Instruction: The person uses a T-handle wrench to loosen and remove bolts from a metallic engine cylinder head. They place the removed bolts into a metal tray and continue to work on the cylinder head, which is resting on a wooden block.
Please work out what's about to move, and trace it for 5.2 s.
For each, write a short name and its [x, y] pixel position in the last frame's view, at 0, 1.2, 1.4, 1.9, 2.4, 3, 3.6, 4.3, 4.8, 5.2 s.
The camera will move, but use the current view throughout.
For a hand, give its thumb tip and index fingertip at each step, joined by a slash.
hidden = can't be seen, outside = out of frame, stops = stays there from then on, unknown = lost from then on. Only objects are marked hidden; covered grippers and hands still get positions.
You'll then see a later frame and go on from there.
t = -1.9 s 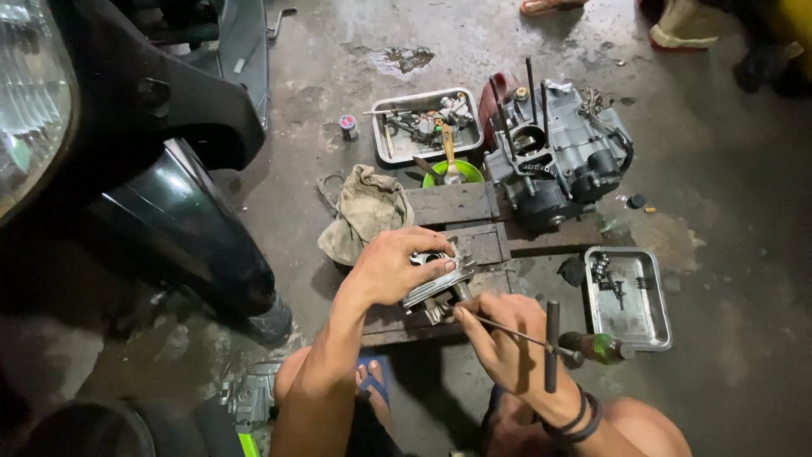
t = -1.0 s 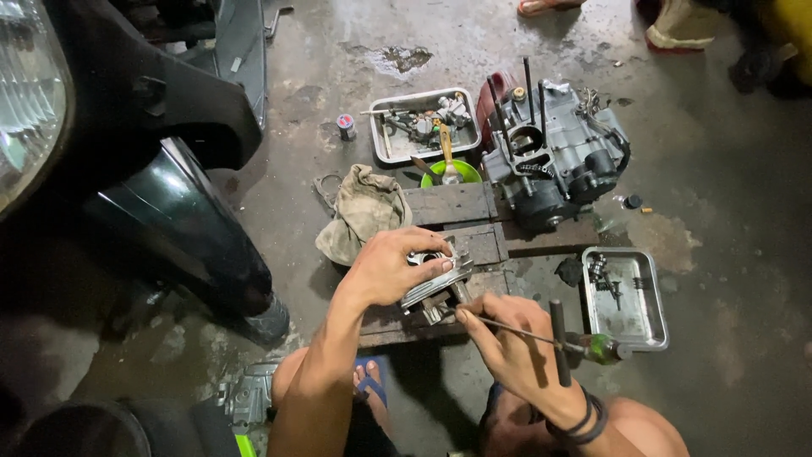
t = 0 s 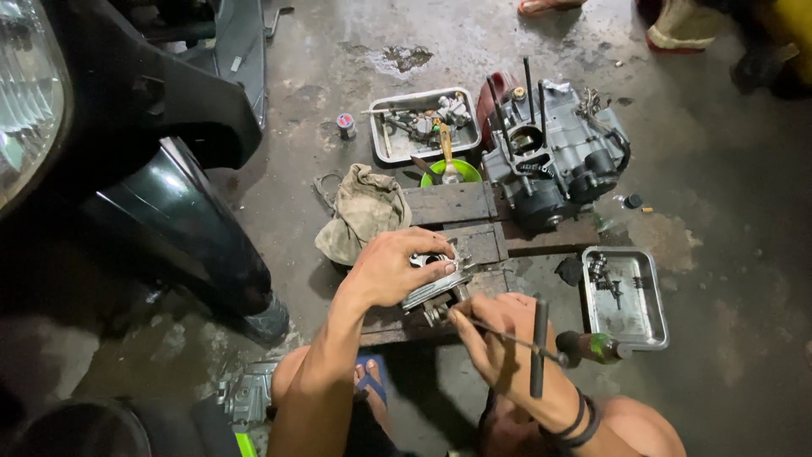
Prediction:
T-handle wrench: [519, 341] [522, 357] [523, 357] [515, 354] [537, 342] [586, 280] [584, 271] [575, 283] stops
finned metal cylinder head: [434, 282] [432, 283] [432, 283] [434, 283] [437, 282] [465, 287] [474, 291] stops
left hand: [447, 270]/[449, 254] [445, 268]/[447, 252] [445, 267]/[446, 252] [446, 269]/[449, 254] [446, 266]/[450, 252] [473, 264]/[473, 255] [472, 260]/[478, 259] stops
right hand: [454, 316]/[461, 320] [453, 322]/[458, 324] [452, 324]/[458, 324] [457, 321]/[459, 316] [472, 307]/[479, 313] [514, 282]/[511, 294] [517, 281]/[516, 296] [508, 289]/[508, 304] stops

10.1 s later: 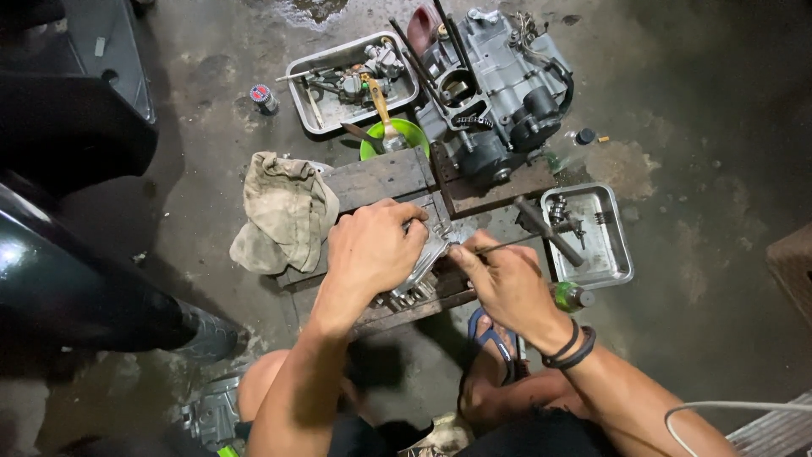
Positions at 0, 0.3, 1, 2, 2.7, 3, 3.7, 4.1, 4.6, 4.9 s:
right hand: [456, 251]/[460, 264] [460, 256]/[462, 273] [452, 264]/[456, 276] [460, 255]/[464, 269] [452, 267]/[456, 276] [459, 258]/[464, 266] [458, 258]/[469, 274] [461, 251]/[467, 270] stops

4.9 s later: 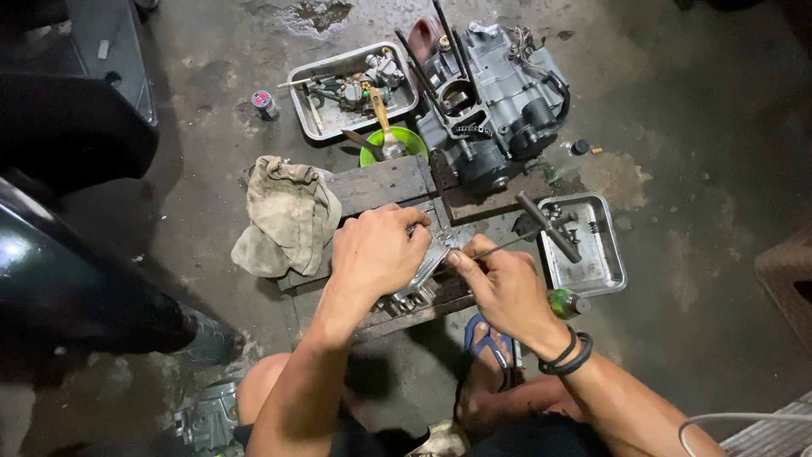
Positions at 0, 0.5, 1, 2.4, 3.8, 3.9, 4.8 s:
T-handle wrench: [523, 236] [519, 240] [575, 262] [522, 336] [517, 329] [519, 330] [512, 347]
finned metal cylinder head: [420, 269] [421, 267] [417, 258] [417, 253] [421, 253] [422, 251] [428, 254]
left hand: [417, 229]/[427, 230] [416, 228]/[427, 230] [418, 208]/[412, 214] [415, 210]/[422, 201] [421, 210]/[427, 200] stops
right hand: [456, 256]/[463, 271] [457, 254]/[462, 267] [502, 246]/[495, 246] [476, 295]/[475, 297] [473, 293]/[485, 300] [475, 297]/[486, 304] [463, 296]/[473, 294]

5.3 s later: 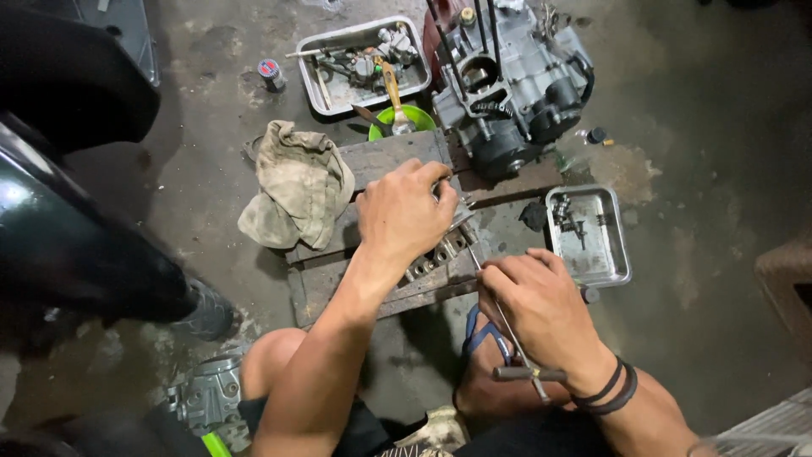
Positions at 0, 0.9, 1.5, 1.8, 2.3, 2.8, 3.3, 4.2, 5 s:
T-handle wrench: [514, 336] [526, 322] [500, 345] [500, 344] [535, 337] [518, 319] [520, 310] [553, 291] [538, 279]
right hand: [475, 290]/[488, 286] [481, 278]/[491, 275] [482, 292]/[479, 280] [467, 287]/[476, 281] [495, 283]/[501, 276] [469, 272]/[482, 267] [474, 268]/[493, 269] [491, 255]/[499, 264] [489, 245]/[499, 265]

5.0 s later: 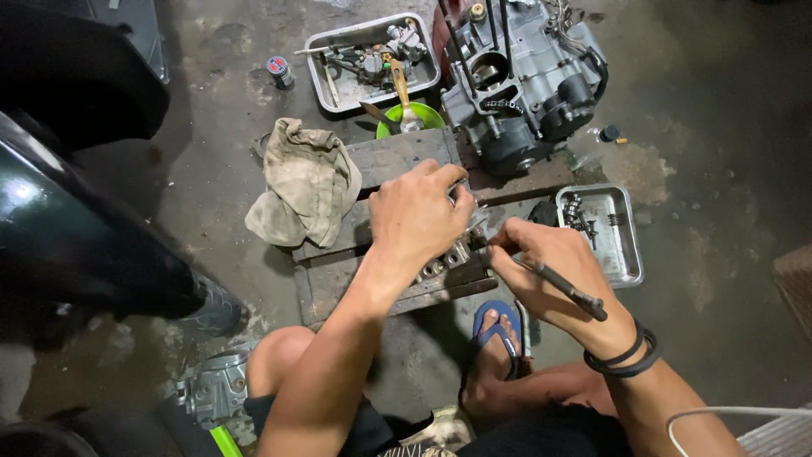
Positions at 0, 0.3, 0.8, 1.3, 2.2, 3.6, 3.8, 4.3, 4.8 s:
T-handle wrench: [546, 277] [543, 274] [520, 294] [555, 312] [547, 288] [543, 294] [538, 306] [530, 303] [537, 300]
right hand: [496, 242]/[506, 263] [496, 242]/[507, 260] [486, 253]/[501, 265] [498, 269]/[503, 268] [498, 253]/[495, 261] [489, 254]/[493, 258] [488, 256]/[494, 260] [478, 252]/[485, 259] [479, 249]/[487, 257]

